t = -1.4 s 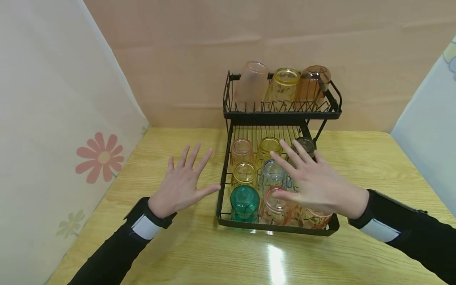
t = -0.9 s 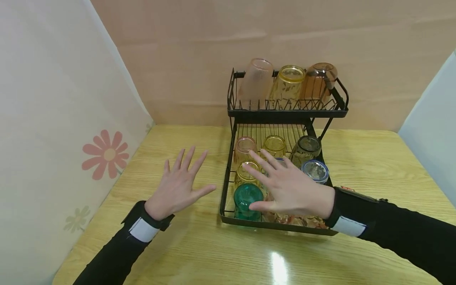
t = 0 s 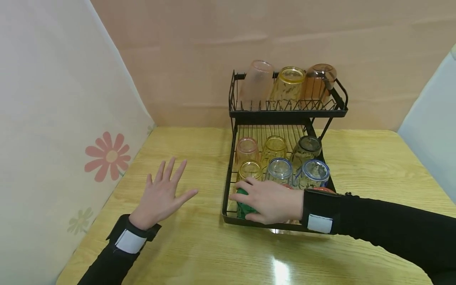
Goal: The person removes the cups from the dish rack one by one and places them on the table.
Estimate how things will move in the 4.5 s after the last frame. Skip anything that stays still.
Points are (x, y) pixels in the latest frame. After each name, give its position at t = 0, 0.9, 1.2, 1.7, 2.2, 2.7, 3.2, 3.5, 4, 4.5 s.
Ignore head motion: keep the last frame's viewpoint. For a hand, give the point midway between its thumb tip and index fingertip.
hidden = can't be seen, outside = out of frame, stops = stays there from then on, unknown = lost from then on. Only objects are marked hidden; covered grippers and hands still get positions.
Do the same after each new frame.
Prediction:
green translucent cup: (245, 205) (237, 191) (231, 178) (234, 162) (231, 151) (210, 147) (205, 148) (205, 152) (181, 150) (168, 144)
right hand: (240, 210) (231, 191) (228, 176) (236, 154) (238, 140) (219, 137) (212, 139) (214, 146) (230, 173) (244, 179)

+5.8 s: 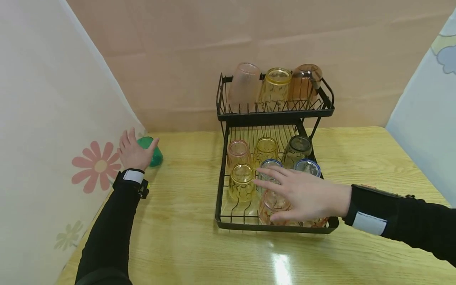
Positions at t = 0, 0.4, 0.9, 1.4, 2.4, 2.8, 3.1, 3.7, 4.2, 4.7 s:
pink translucent cup: (274, 207) (274, 207) (274, 207) (274, 207) (259, 185) (232, 171) (210, 158) (185, 140) (182, 146) (184, 149)
left hand: (145, 133) (142, 127) (166, 131) unknown
right hand: (265, 200) (264, 213) (263, 213) (266, 215) (252, 181) (224, 161) (207, 149) (190, 126) (188, 135) (190, 140)

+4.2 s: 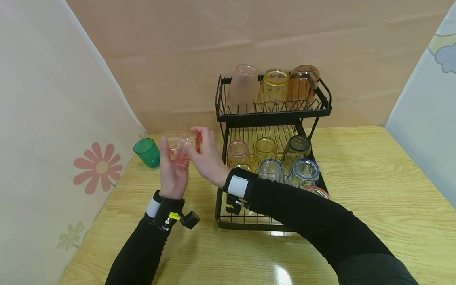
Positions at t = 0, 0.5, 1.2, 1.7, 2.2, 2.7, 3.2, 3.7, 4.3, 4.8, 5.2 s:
pink translucent cup: (181, 146) (184, 149) (185, 161) (180, 154) (179, 149) stops
pink translucent cup: (316, 193) (316, 193) (316, 193) (316, 193) (316, 193) (316, 193) (316, 193) (316, 193) (316, 193) (316, 193) (309, 207)
left hand: (169, 142) (174, 146) (176, 152) (176, 144) (177, 140) (176, 140) (178, 140) (174, 132) (193, 139) (218, 160) (236, 177)
right hand: (187, 135) (189, 141) (228, 190) (260, 203) (281, 195) (299, 194) (312, 197) (315, 201) (311, 207) (304, 210) (303, 210)

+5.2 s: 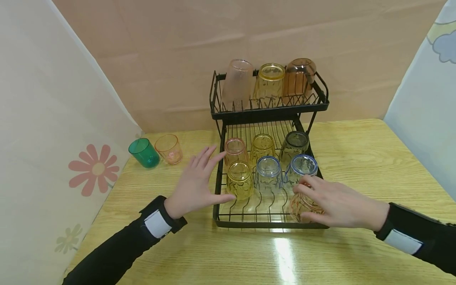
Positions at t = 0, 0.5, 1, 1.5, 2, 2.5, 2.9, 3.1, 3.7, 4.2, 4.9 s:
pink translucent cup: (307, 204) (307, 202) (302, 195) (273, 180) (246, 161) (223, 152) (200, 144) (197, 146) (197, 150) (188, 149) (193, 145)
left hand: (233, 175) (247, 190) (258, 186) (243, 168) (217, 148) (174, 141) (172, 141) (174, 138) (180, 138) (177, 135) (195, 132)
right hand: (302, 207) (300, 206) (295, 192) (271, 173) (250, 152) (232, 137) (212, 133) (207, 137) (207, 145) (238, 165) (294, 177)

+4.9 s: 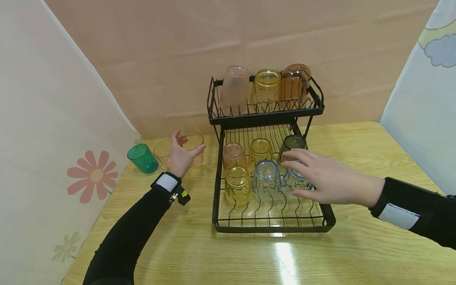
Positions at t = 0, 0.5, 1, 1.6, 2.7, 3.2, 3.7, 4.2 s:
clear blue-tinted cup: (298, 179) (298, 179) (298, 179) (298, 179) (297, 175) (300, 166) (293, 161) (279, 165)
left hand: (193, 137) (195, 135) (195, 137) (193, 142) (183, 151) (189, 152) (204, 150) (228, 153)
right hand: (291, 180) (305, 185) (315, 183) (299, 175) (295, 182) (297, 168) (294, 160) (285, 158)

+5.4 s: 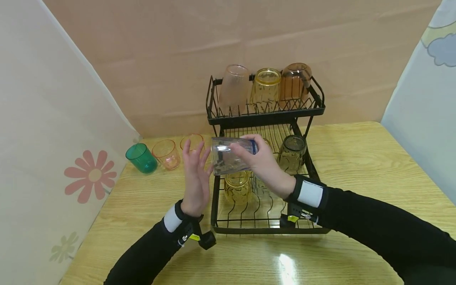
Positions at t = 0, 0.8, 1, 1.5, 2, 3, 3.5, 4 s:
clear blue-tinted cup: (234, 155) (195, 152) (191, 155) (174, 168) (143, 172) (136, 177) stops
left hand: (194, 145) (180, 145) (176, 146) (161, 159) (137, 165) (132, 171) (121, 172) (141, 160)
right hand: (239, 143) (202, 141) (199, 146) (214, 187) (239, 201) unknown

